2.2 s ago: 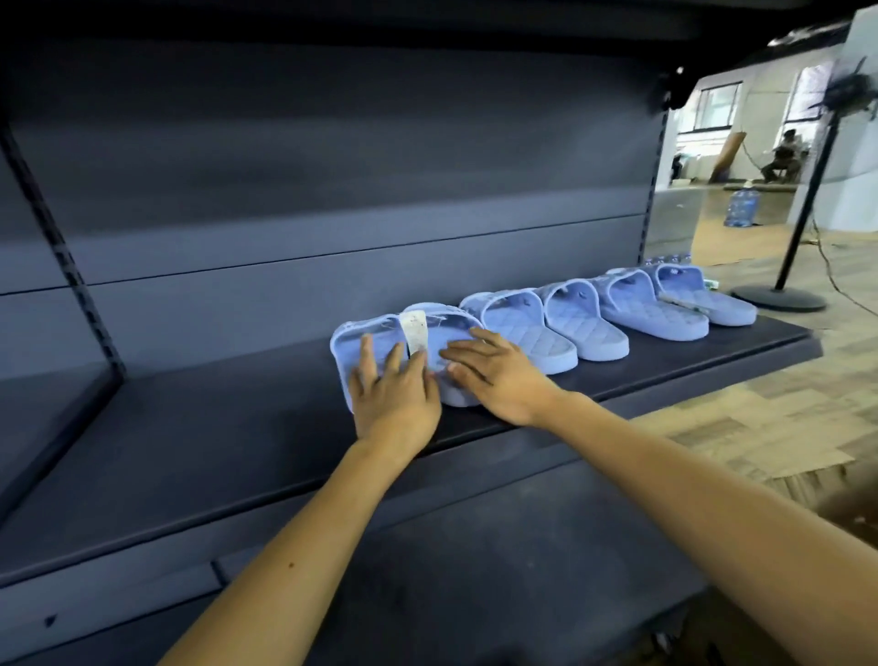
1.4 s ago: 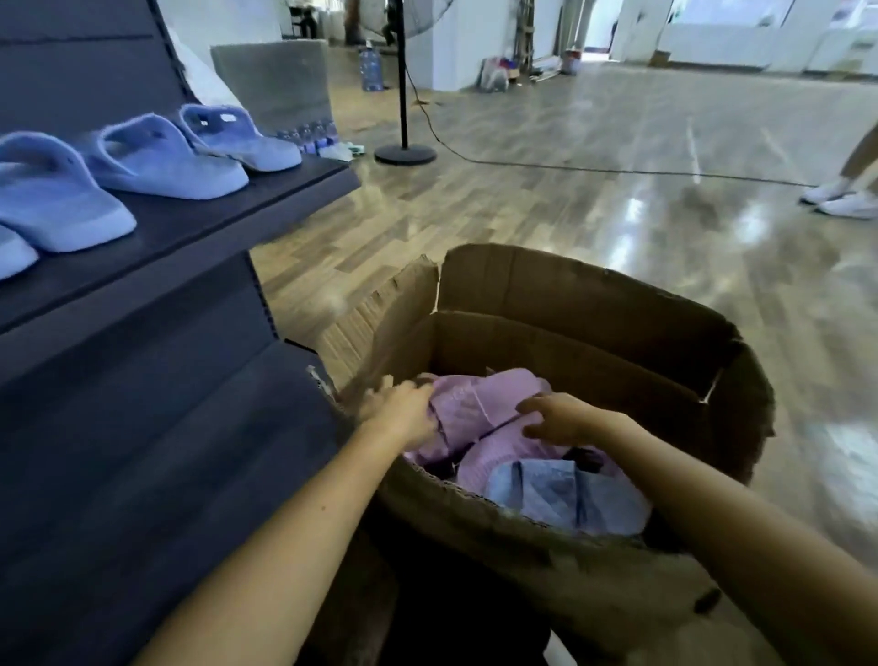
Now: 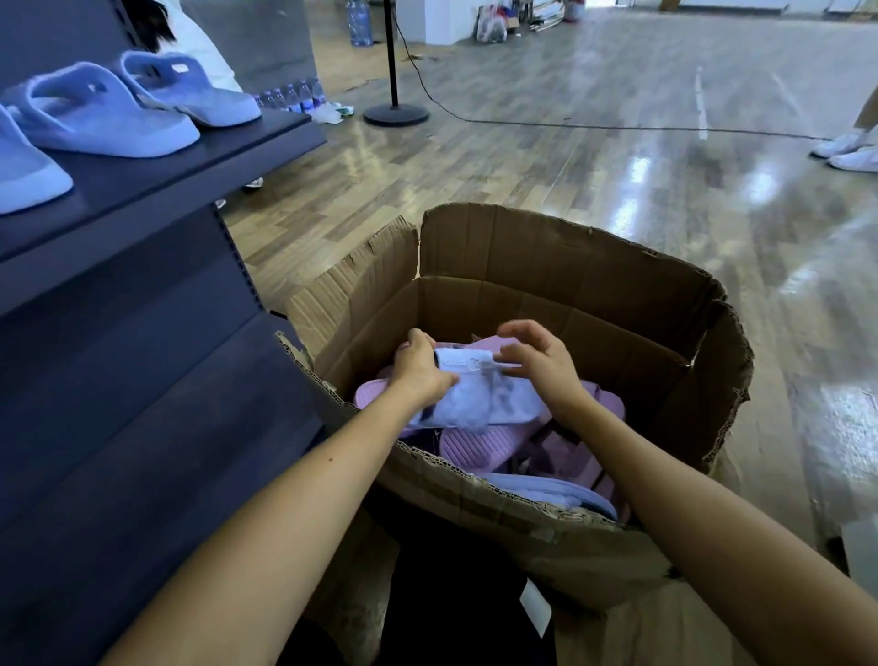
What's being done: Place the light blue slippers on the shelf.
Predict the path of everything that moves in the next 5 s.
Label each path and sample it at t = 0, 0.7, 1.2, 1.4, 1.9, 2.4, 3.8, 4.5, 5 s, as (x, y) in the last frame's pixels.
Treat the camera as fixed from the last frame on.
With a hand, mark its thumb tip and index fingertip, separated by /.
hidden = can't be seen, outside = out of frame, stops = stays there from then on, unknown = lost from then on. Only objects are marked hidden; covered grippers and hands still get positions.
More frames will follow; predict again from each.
light blue quilted slipper with tag: (477, 391) (470, 338) (522, 318) (524, 233) (519, 184) (555, 227) (368, 172) hidden hidden
light blue quilted slipper: (542, 494) (542, 494) (542, 494) (526, 436) (476, 362) (514, 400) hidden hidden hidden
left hand: (452, 374)/(430, 349) (458, 328)/(465, 325) (459, 360)/(461, 347) (482, 395)/(474, 385) (479, 374)/(434, 316) (481, 369)/(441, 325) (206, 189)/(190, 21) unknown
right hand: (503, 347)/(496, 334) (467, 376)/(468, 378) (510, 293)/(515, 318) (508, 219)/(513, 249) (506, 155)/(510, 182) (545, 191)/(546, 220) (282, 213)/(292, 86) unknown

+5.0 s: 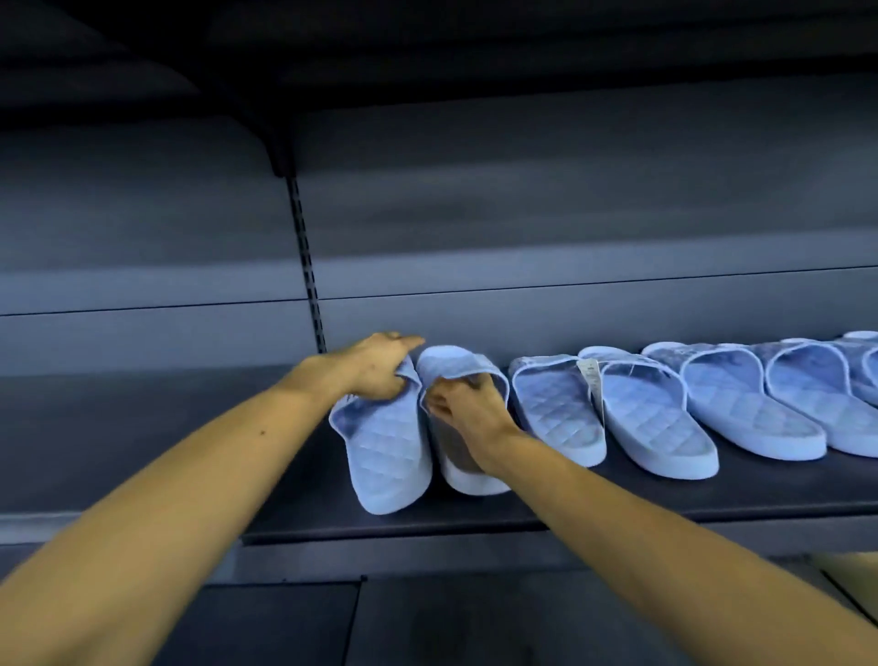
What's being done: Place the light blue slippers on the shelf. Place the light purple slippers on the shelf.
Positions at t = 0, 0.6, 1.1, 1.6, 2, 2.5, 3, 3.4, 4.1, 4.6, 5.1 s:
light blue quilted slipper with tag: (464, 416) (477, 422) (475, 400) (482, 421) stops
light blue quilted slipper: (383, 437) (386, 432) (396, 417) stops
left hand: (399, 377)/(415, 329) (425, 392)/(414, 370) (426, 370)/(433, 365) (693, 383)/(700, 365) outside outside outside outside outside outside outside
right hand: (426, 387)/(438, 376) (441, 415)/(446, 425) (453, 403)/(451, 421) (713, 458)/(679, 449) outside unknown

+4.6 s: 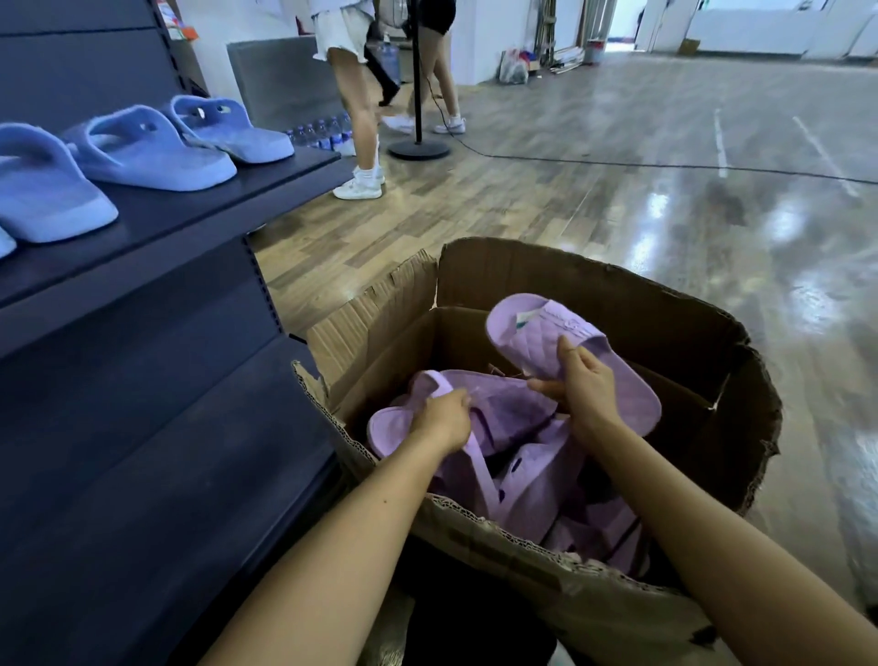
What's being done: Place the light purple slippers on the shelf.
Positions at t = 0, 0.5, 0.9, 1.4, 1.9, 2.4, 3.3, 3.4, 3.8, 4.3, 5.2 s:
light purple quilted slipper with tag: (571, 360) (530, 367) (478, 377) (455, 402) (514, 365) (560, 365) outside outside hidden hidden hidden
light purple quilted slipper: (462, 442) (491, 445) (515, 492) (509, 487) (509, 443) (487, 406) outside hidden hidden hidden hidden
left hand: (456, 404)/(455, 400) (488, 362)/(499, 384) (501, 376)/(510, 392) (492, 372)/(493, 381) (491, 450)/(468, 367) (504, 385)/(493, 331) outside unknown
right hand: (561, 333)/(540, 340) (508, 376)/(528, 343) (503, 442)/(501, 368) (504, 438)/(498, 439) (515, 396)/(520, 388) (535, 380)/(546, 361) outside unknown

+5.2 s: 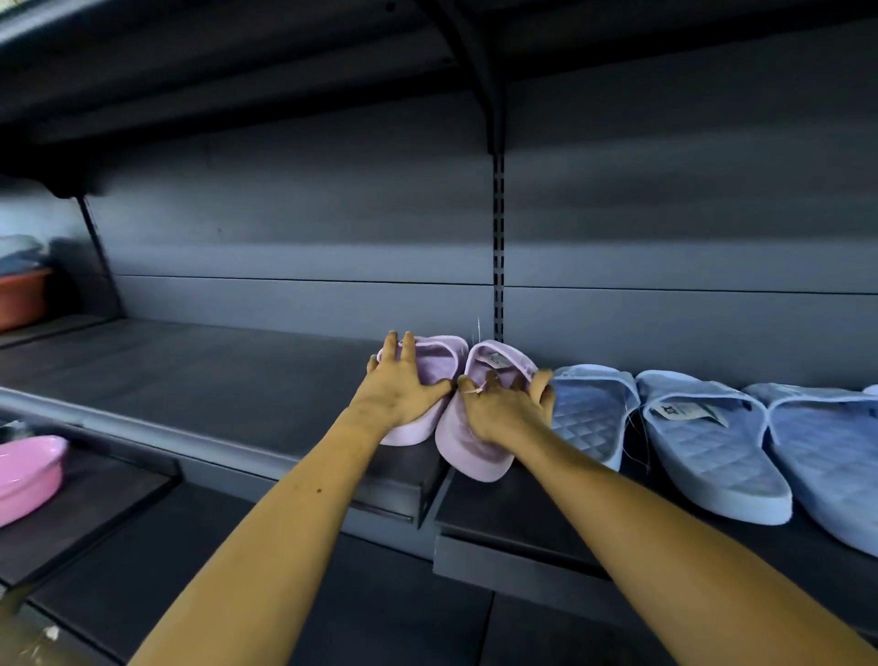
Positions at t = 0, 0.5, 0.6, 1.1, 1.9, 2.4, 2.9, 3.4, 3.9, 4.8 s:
light purple quilted slipper with tag: (484, 409) (489, 409) (490, 410) (452, 397) (439, 388) (439, 388) hidden hidden hidden hidden
light purple quilted slipper: (420, 387) (418, 384) (416, 386) (374, 382) (352, 386) (360, 391) hidden hidden hidden hidden
left hand: (451, 379)/(407, 333) (475, 395)/(456, 390) (471, 391)/(457, 384) (422, 387)/(417, 374) (396, 391)/(388, 391) (501, 376)/(499, 379) outside unknown
right hand: (467, 378)/(490, 380) (479, 400)/(484, 382) (478, 401)/(480, 382) (436, 380)/(451, 363) (497, 459)/(487, 409) (556, 431)/(544, 386) outside unknown

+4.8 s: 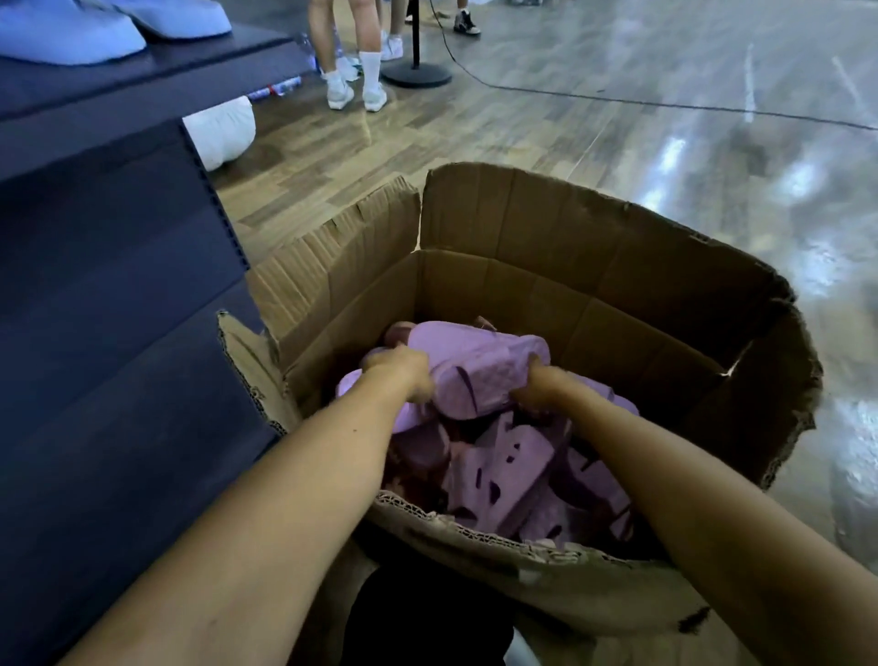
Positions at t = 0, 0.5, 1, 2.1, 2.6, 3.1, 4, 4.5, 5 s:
light purple quilted slipper: (473, 360) (487, 382) (436, 357) (380, 318) (373, 375) (277, 282) hidden hidden hidden
light purple slipper with white tag: hidden hidden hidden (477, 395) (496, 427) (442, 283) hidden hidden hidden
right hand: (513, 391)/(530, 361) (477, 398)/(485, 389) (462, 347)/(451, 372) (478, 409)/(504, 375) (451, 449)/(471, 419) (384, 235)/(407, 265) unknown

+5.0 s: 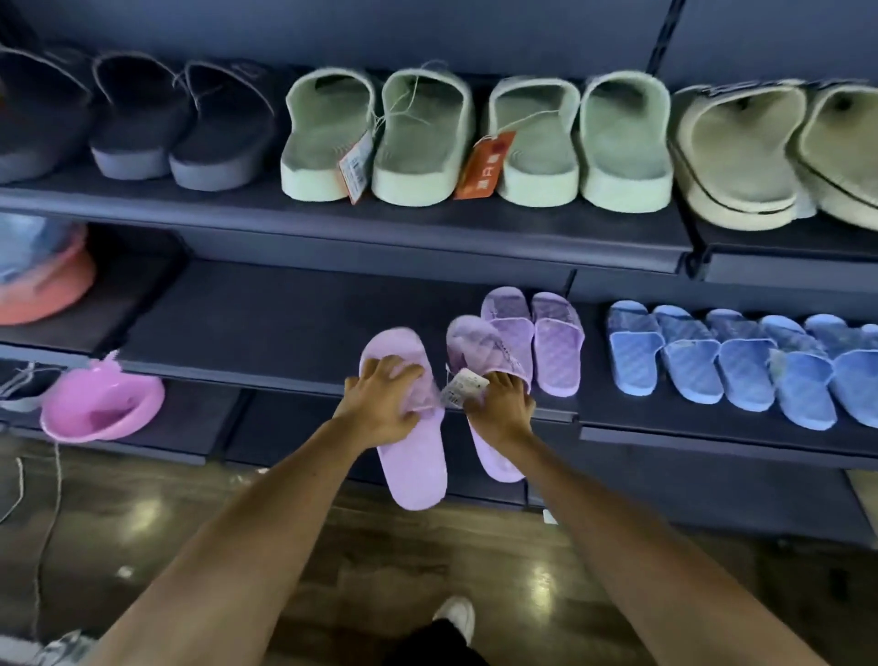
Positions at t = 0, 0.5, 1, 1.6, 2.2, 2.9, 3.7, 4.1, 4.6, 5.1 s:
light purple quilted slipper: (405, 417) (375, 416) (385, 421) (368, 428) (320, 350) (375, 336) (411, 320) hidden hidden hidden
light purple slipper with white tag: (488, 395) (431, 361) (418, 359) (390, 359) (409, 376) (428, 343) (457, 317) hidden hidden hidden
left hand: (418, 411)/(421, 364) (390, 395)/(392, 373) (385, 449)/(384, 426) (384, 419)/(388, 408) (345, 350)/(354, 336) (384, 377)/(394, 351) (463, 357)/(471, 336) (741, 489)/(751, 477) outside outside
right hand: (472, 399)/(483, 379) (426, 376)/(428, 374) (413, 370)/(419, 387) (399, 363)/(398, 383) (402, 362)/(411, 372) (403, 392)/(421, 353) (507, 389)/(507, 366) (774, 564)/(778, 533) outside outside

